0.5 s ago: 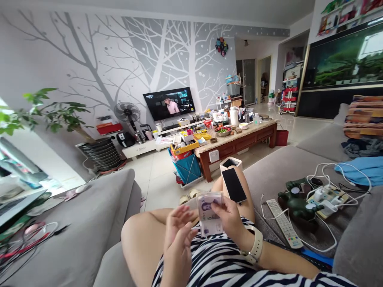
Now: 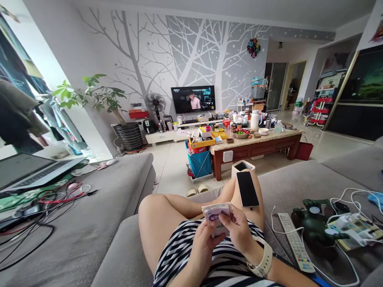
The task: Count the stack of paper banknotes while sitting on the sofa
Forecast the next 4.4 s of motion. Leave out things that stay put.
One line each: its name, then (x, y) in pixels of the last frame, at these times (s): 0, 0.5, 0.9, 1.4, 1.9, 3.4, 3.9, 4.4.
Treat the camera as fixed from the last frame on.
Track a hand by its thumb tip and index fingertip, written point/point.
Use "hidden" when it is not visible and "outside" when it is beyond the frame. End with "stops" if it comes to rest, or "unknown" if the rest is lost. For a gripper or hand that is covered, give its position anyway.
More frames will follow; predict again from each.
stack of purple banknotes: (217, 218) (218, 221) (218, 218) (210, 218) (209, 215) (207, 217) (208, 217) (210, 221)
left hand: (217, 219)/(220, 215) (216, 222)/(223, 220) (216, 224)/(224, 227) (209, 220)/(214, 218) (212, 221)/(213, 218) (206, 219)/(210, 217) (205, 218)/(210, 218) (211, 220)/(213, 218)
right hand: (219, 213)/(213, 213) (221, 210)/(217, 215) (220, 207)/(216, 210) (219, 207)/(220, 204) (217, 208)/(223, 216) (218, 214)/(218, 223) (220, 213)/(222, 227) (218, 207)/(222, 211)

